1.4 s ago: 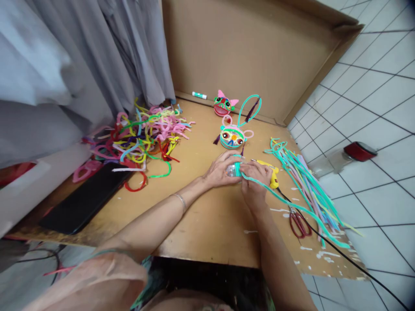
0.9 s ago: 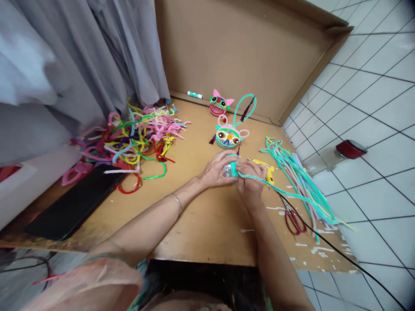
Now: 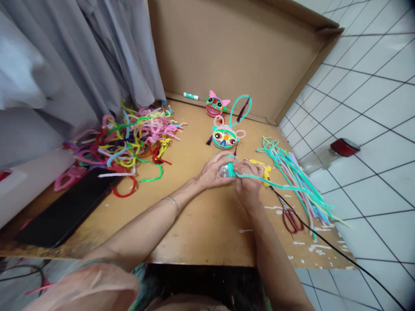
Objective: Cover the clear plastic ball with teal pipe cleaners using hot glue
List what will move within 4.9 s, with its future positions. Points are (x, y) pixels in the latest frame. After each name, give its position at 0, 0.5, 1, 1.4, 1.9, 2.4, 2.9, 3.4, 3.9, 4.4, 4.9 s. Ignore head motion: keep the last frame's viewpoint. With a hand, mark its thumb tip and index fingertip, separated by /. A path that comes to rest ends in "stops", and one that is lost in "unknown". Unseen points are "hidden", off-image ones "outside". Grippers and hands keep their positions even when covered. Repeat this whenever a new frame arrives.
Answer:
long teal pipe cleaner strands: (272, 185) (271, 187) (271, 185) (263, 176) (267, 177) (267, 175) (268, 188) (266, 179) (263, 185) (261, 181) (258, 192)
right hand: (239, 171)/(231, 170) (237, 171)/(231, 172) (237, 171)/(232, 172) (236, 172)/(235, 167) (234, 170)/(235, 171) (237, 170)/(233, 169) (238, 169)/(234, 170) (236, 169)/(235, 169) (238, 168)/(233, 167) (237, 166)/(235, 166) (260, 170)/(263, 159)

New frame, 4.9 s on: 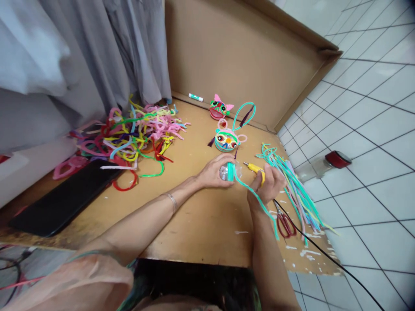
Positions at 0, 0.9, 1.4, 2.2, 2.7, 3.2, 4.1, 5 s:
long teal pipe cleaner strands: (255, 195) (256, 188) (257, 184) (258, 171) (260, 174) stops
yellow hot glue gun: (258, 170) (259, 171) (266, 160) (263, 159) (258, 159) stops
left hand: (233, 184)/(235, 165) (233, 183)/(234, 164) (231, 177)/(230, 159) (231, 169)/(226, 155) (234, 176)/(230, 160) stops
right hand: (260, 174)/(263, 163) (256, 174)/(264, 177) (262, 171)/(273, 163) (258, 172)/(269, 163) stops

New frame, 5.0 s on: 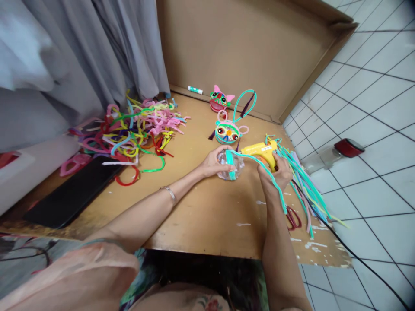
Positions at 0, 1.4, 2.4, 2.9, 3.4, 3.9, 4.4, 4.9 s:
long teal pipe cleaner strands: (265, 167) (277, 188) (280, 163) (283, 165) (278, 161) (275, 162) stops
yellow hot glue gun: (262, 151) (265, 166) stops
left hand: (234, 170)/(232, 152) (234, 178)/(236, 157) (234, 181)/(237, 159) (234, 181)/(237, 159) (235, 182)/(238, 160) (234, 169)/(237, 161) (229, 165)/(233, 161) (232, 165)/(233, 161)
right hand: (260, 162)/(270, 154) (243, 166)/(242, 169) (238, 170)/(236, 168) (238, 171)/(235, 164) stops

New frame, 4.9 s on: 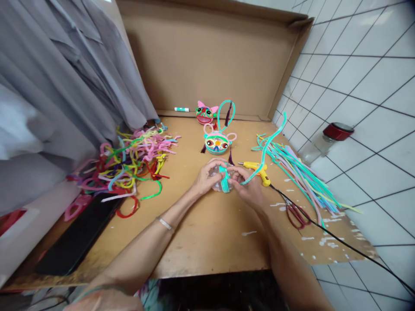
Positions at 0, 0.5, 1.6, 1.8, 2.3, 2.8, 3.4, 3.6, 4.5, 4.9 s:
long teal pipe cleaner strands: (263, 162) (260, 163) (258, 162) (259, 162) (265, 162) (266, 164) (266, 164) (266, 164) (268, 166) (269, 167)

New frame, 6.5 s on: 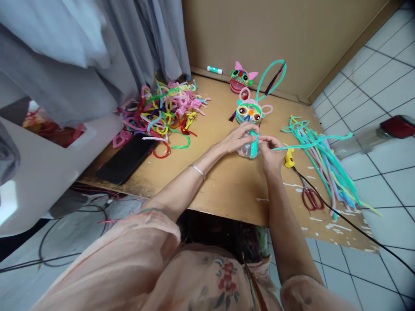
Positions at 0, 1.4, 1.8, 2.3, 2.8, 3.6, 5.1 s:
long teal pipe cleaner strands: (302, 147) (298, 155) (300, 155) (300, 152) (298, 152) (296, 153) (290, 148)
left hand: (258, 138)/(258, 136) (255, 156)/(259, 132) (255, 156)/(259, 138) (255, 157)/(256, 136) (255, 156)/(257, 135) (255, 154)/(258, 134) (254, 158)/(258, 135)

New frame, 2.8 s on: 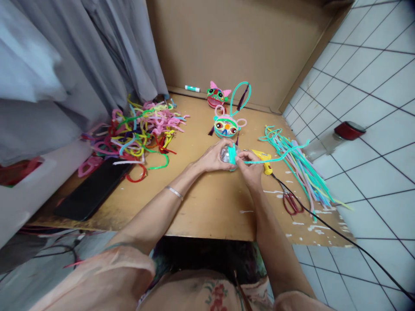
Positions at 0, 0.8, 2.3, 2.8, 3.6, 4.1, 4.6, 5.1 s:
long teal pipe cleaner strands: (271, 161) (270, 162) (263, 157) (269, 160) (272, 152) (274, 195) (283, 156) (260, 125)
left hand: (234, 168)/(234, 148) (234, 166)/(234, 147) (234, 170)/(235, 147) (232, 168)/(232, 146) (232, 171)/(236, 148) (232, 174)/(238, 152) (232, 172)/(236, 148) (230, 165)/(226, 144)
right hand: (236, 158)/(237, 158) (236, 157)/(237, 157) (237, 159)/(237, 156) (236, 160)/(236, 154) (239, 156)/(238, 152) (242, 158)/(235, 157) (240, 146)/(232, 144) (247, 139)/(249, 125)

